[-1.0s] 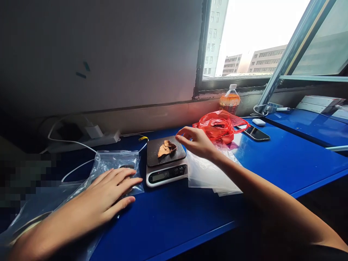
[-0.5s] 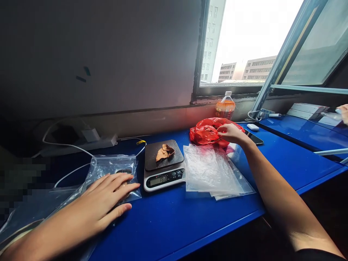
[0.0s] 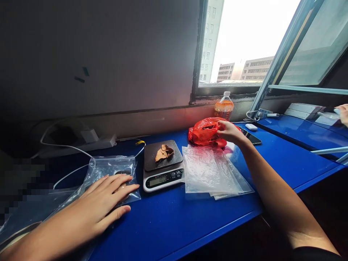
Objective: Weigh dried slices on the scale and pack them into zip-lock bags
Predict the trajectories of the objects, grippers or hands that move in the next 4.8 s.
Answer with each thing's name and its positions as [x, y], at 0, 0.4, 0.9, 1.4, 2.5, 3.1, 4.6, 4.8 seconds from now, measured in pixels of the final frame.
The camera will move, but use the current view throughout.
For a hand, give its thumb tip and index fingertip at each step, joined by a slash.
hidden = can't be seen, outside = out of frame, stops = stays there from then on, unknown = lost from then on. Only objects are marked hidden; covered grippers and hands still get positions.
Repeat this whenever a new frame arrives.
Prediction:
small brown dried slice: hidden [226, 115] [219, 113] [202, 133] hidden hidden hidden hidden
clear zip-lock bag: [208, 170] [208, 170] [208, 170] [208, 170] [208, 170] [206, 176] outside outside
left hand: [125, 205]/[138, 188] [129, 206]/[139, 190] [130, 208]/[140, 190] [129, 208]/[140, 191] [126, 204]/[138, 187] [131, 199]/[139, 184] [157, 235]/[161, 233] [154, 223]/[145, 239]
right hand: [215, 133]/[213, 132] [232, 117]/[232, 109] [221, 117]/[222, 114] [202, 134]/[202, 135] [198, 154]/[192, 153] [197, 154]/[190, 153] [175, 208]/[157, 208] [170, 204]/[159, 198]

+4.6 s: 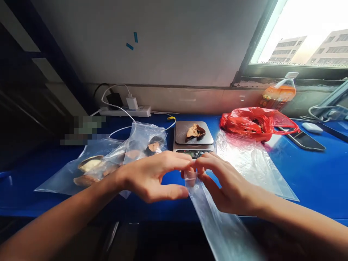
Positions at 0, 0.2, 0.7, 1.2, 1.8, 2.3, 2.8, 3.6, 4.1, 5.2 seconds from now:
pale tan dried slice: [192, 132] [192, 132] [192, 132] [192, 132] [192, 132] [190, 191] [194, 181] [203, 206] [203, 207] [196, 194]
dark curled dried slice: [200, 131] [200, 131] [200, 131] [216, 145] [189, 198] [190, 206] [191, 207] hidden hidden hidden
clear zip-lock bag: [220, 225] [212, 222] [194, 222] [199, 208] [193, 217] [191, 216] [194, 213] [192, 221] [194, 215] [187, 208]
left hand: [189, 192]/[191, 192] [187, 182]/[178, 191] [174, 161]/[183, 166] [188, 160]/[189, 165] [188, 177]/[187, 181] [190, 165]/[187, 167] [191, 157]/[189, 159] [197, 165]/[185, 156] [196, 160]/[190, 151] [187, 149]/[184, 156]
right hand: [204, 178]/[192, 171] [199, 174]/[191, 165] [205, 136]/[200, 132] [224, 139]/[219, 132] [200, 150]/[195, 140] [201, 144]/[201, 146] [194, 159]/[195, 165] [195, 167]/[191, 158] [199, 163]/[201, 155] [194, 159]/[197, 149]

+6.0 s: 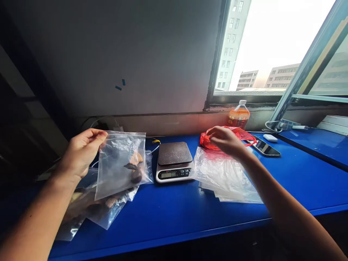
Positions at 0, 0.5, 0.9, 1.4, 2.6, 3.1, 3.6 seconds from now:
clear zip-lock bag: [121, 163] [125, 156] stops
large tan dried slice: hidden hidden hidden [235, 130] [178, 152] stops
left hand: [110, 130]/[117, 136] [148, 135]/[147, 130] [224, 133]/[230, 130] [205, 156]/[212, 143] [180, 229]/[186, 233] [156, 167]/[162, 166] [153, 170]/[156, 167]

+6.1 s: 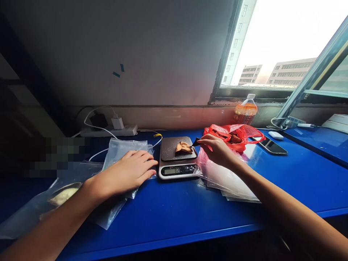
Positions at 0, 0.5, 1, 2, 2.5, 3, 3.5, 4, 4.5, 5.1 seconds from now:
dark narrow dried slice: [196, 143] [185, 143] [185, 143] [185, 143] [185, 143] [185, 143] [185, 143] [185, 143] [186, 141] [183, 173]
clear zip-lock bag: [223, 170] [223, 170] [222, 170] [220, 169] [202, 224] [179, 225] [197, 235] [192, 220] [198, 234] [191, 227]
left hand: [154, 170]/[158, 167] [155, 170]/[158, 167] [151, 161]/[155, 156] [155, 160]/[160, 150] [176, 184]/[184, 176] [172, 182]/[175, 188] [171, 195]/[170, 200] [169, 181]/[170, 188] [175, 195]/[178, 201] [170, 183]/[175, 189]
right hand: [202, 143]/[195, 145] [189, 140]/[187, 142] unknown

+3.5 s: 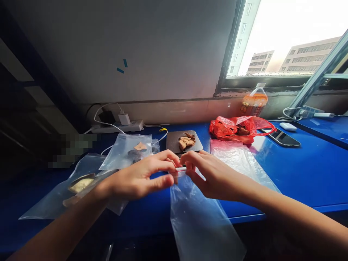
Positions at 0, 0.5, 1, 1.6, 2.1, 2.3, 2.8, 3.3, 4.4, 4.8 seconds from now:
large tan dried slice: [186, 143] [186, 143] [186, 143] [186, 143] [189, 146] [190, 145] [193, 150] [187, 177] [202, 226] [197, 228]
dark narrow dried slice: [190, 136] [190, 136] [191, 135] [188, 165] [189, 191] [186, 217] [190, 200] [185, 198] [197, 235] [192, 235]
clear zip-lock bag: [202, 220] [198, 205] [203, 219] [198, 213] [199, 216] [175, 224] [184, 209] [173, 198] [194, 221] [188, 222]
left hand: [177, 184]/[176, 188] [175, 171]/[175, 178] [180, 184]/[183, 191] [176, 173]/[181, 179] [177, 177]/[178, 184] [170, 169]/[169, 178] [177, 165]/[178, 169] [172, 150]/[172, 154] [184, 166]/[178, 157] [182, 166]/[181, 171]
right hand: [191, 171]/[183, 171] [195, 134]/[195, 137] [195, 136]/[196, 138] [189, 161]/[187, 162] [191, 147]/[186, 148] [193, 143]/[190, 144] [198, 145]/[193, 138] [190, 166]/[185, 161] [185, 166]/[186, 161] [189, 170]/[185, 166]

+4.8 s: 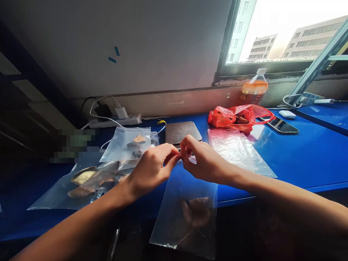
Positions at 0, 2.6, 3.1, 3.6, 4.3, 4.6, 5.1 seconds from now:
large tan dried slice: [196, 211] [143, 135] stops
clear zip-lock bag: [188, 207] [134, 133] stops
curled brown dried slice: hidden [260, 101] [201, 117] [184, 131] stops
right hand: [187, 160]/[184, 156] [257, 102]/[261, 97] [203, 122]/[200, 116] [221, 106]/[216, 105] [234, 119]/[233, 121] [225, 119]/[222, 119] [235, 111]/[235, 110]

